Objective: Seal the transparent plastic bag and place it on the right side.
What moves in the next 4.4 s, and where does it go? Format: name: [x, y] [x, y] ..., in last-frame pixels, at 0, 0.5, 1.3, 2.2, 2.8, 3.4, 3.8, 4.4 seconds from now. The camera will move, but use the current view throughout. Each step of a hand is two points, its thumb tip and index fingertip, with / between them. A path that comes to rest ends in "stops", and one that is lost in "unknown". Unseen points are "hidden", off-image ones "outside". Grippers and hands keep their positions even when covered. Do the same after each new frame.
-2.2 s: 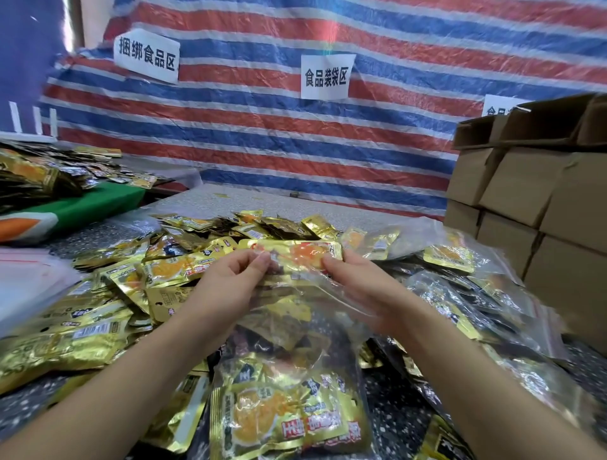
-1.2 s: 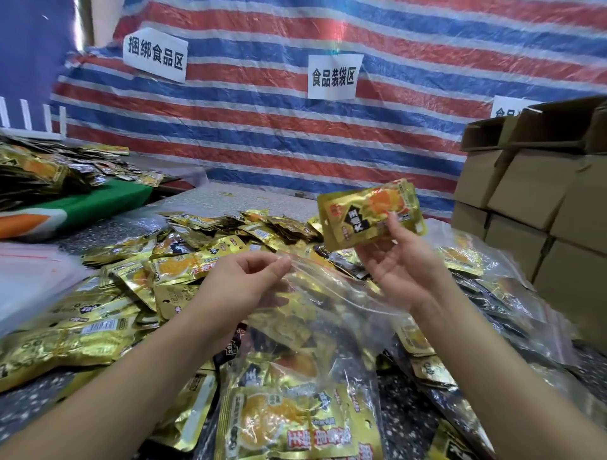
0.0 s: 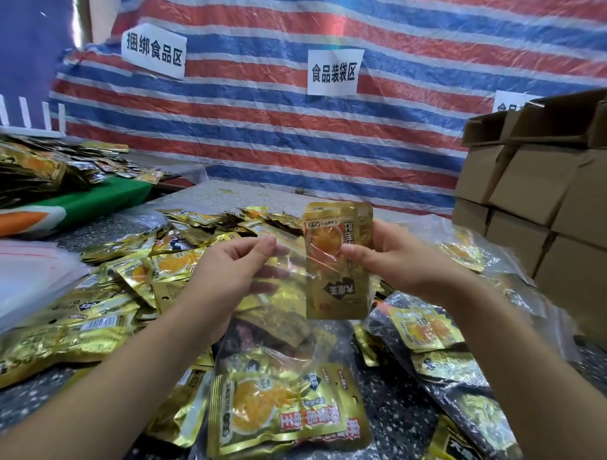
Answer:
gold snack packet bundle: [338, 260] [332, 317] [298, 349] [301, 354] stops
clear zip bag: [289, 351] [292, 362] [291, 356] [294, 363] stops
left hand: [274, 238]/[289, 253] [297, 254]/[316, 263] [274, 239]/[289, 255] [284, 252]/[295, 261] [285, 258]/[297, 269] stops
right hand: [339, 247]/[330, 241] [330, 299]/[328, 307] [321, 273]/[338, 286] [297, 261]/[306, 272] [291, 269]/[301, 279] [286, 273]/[304, 280] [285, 255]/[301, 278] [286, 259]/[302, 276]

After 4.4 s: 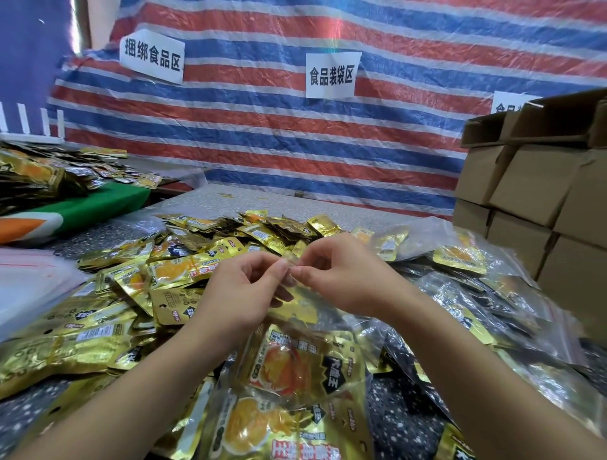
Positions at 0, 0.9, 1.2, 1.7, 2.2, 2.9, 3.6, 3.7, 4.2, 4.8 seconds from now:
gold snack packet bundle: [302, 364] [298, 365] [289, 361] [280, 352] [276, 349] [276, 340] [450, 240] [447, 241] [432, 233] [434, 235]
clear zip bag: [294, 370] [291, 371] [288, 365] [282, 355] [280, 352] [279, 340] [456, 242] [458, 246] [448, 234] [449, 234]
left hand: [281, 261]/[294, 274] [277, 249]/[290, 264] [259, 240]/[269, 252] [240, 228]/[252, 244] [232, 229]/[246, 242] [211, 220]/[226, 234] [215, 216]/[235, 230] [219, 217]/[238, 233] [239, 230]/[251, 243] [259, 238]/[262, 288]
right hand: [285, 265]/[301, 282] [285, 261]/[298, 277] [304, 264]/[311, 279] [328, 263]/[340, 276] [338, 264]/[344, 272] [308, 326]/[310, 326] [446, 239]/[437, 230] [447, 241]/[439, 241] [448, 231]/[443, 235] [413, 227]/[426, 241]

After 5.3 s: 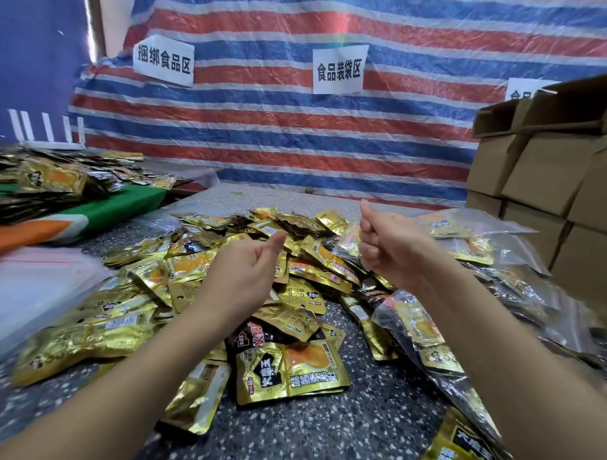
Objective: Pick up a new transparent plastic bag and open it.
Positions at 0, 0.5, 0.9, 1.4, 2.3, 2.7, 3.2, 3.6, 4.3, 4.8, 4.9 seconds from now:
clear zip bag: hidden hidden outside outside [296, 277] [316, 317] [367, 326] [364, 304] [367, 292] [368, 286] [365, 286]
left hand: [285, 229]/[263, 281] [119, 242]/[93, 249] [68, 291]/[59, 297] [50, 290]/[53, 295] [282, 237]/[299, 229] [311, 270]/[327, 254] [368, 333]/[363, 296] [342, 295]/[329, 313] [358, 329]/[336, 335] [359, 334]/[327, 330] [364, 336]/[327, 334]
right hand: [359, 205]/[362, 228] [302, 256]/[306, 264] [294, 249]/[304, 265] [292, 254]/[304, 274] [325, 211]/[319, 267] [334, 219]/[334, 277] [392, 275]/[386, 282] [360, 293]/[357, 296] [343, 315]/[342, 323] stops

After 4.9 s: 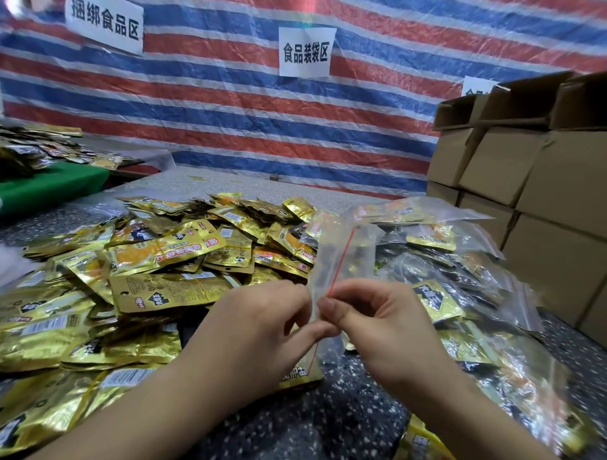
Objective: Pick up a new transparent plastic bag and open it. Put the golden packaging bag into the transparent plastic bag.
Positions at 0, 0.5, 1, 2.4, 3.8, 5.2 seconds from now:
clear zip bag: [343, 275] [346, 274] [343, 289] [330, 357] [287, 356] [307, 371]
gold snack packet bundle: [293, 244] [293, 244] [293, 244] hidden [286, 247] [268, 265]
left hand: [341, 329]/[300, 328] [331, 320]/[306, 336] [293, 270]/[293, 285] [267, 232]/[286, 274] [267, 267]/[244, 302] [269, 281]/[246, 310]
right hand: [314, 305]/[314, 317] [309, 308]/[315, 320] [385, 271]/[394, 292] [362, 271]/[364, 280] [271, 248]/[275, 231] [258, 285]/[262, 258]

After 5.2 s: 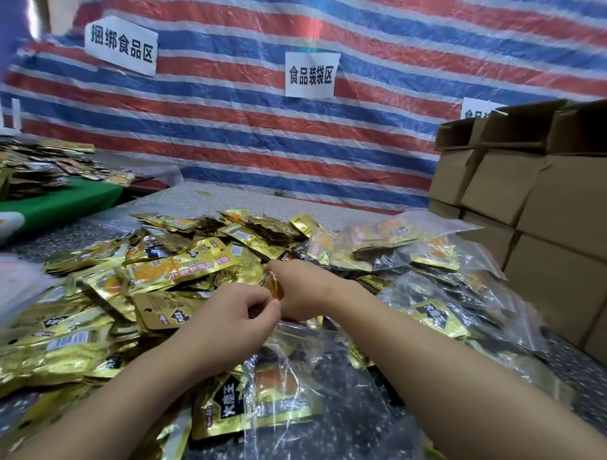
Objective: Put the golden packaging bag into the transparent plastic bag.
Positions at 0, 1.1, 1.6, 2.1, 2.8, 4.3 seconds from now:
clear zip bag: [318, 389] [329, 379] [326, 373] [331, 377] [327, 379] [317, 354]
gold snack packet bundle: [277, 283] [342, 234] [333, 287] [342, 312] [327, 324] [323, 426]
left hand: [280, 300]/[258, 328] [281, 284]/[266, 312] [277, 263]/[271, 296] [282, 289]/[286, 299] [289, 275]/[290, 288] [277, 267]/[294, 277]
right hand: [267, 302]/[271, 275] [353, 222]/[335, 217] [335, 275]/[311, 252] [336, 299]/[319, 289] [314, 317]/[311, 299] [316, 256]/[319, 265]

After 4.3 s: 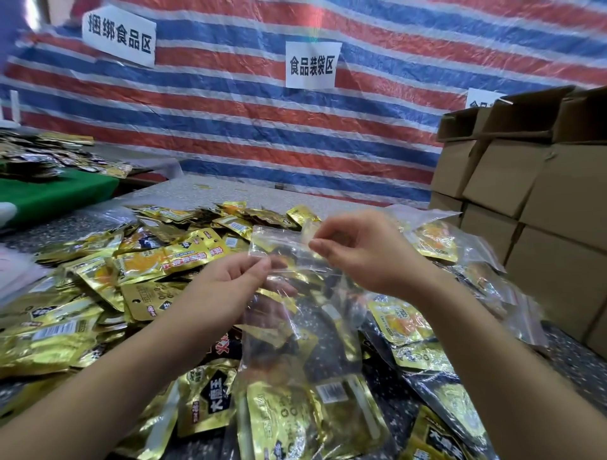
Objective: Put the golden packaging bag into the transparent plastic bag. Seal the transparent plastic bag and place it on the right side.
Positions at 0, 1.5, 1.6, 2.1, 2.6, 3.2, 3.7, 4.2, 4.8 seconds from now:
clear zip bag: [308, 346] [296, 375] [296, 369] [304, 352] [307, 349] [307, 349] [307, 348] [304, 350] [301, 351]
gold snack packet bundle: [171, 257] [149, 253] [155, 246] [325, 188] [354, 196] [344, 205] [327, 228] [310, 270] [294, 316]
left hand: [268, 257]/[286, 268] [247, 278]/[255, 279] [254, 272]/[261, 279] [261, 257]/[273, 279] [269, 258]/[283, 262] [265, 258]/[276, 261] [255, 252]/[270, 259] [251, 241]/[281, 250] [258, 239]/[286, 249]
right hand: [309, 245]/[311, 255] [169, 252]/[160, 249] [181, 241]/[172, 243] [340, 179]/[330, 186] [365, 188]/[349, 184] [349, 197]/[339, 193] [331, 229]/[320, 215] [310, 255]/[295, 245] [297, 284]/[334, 300]

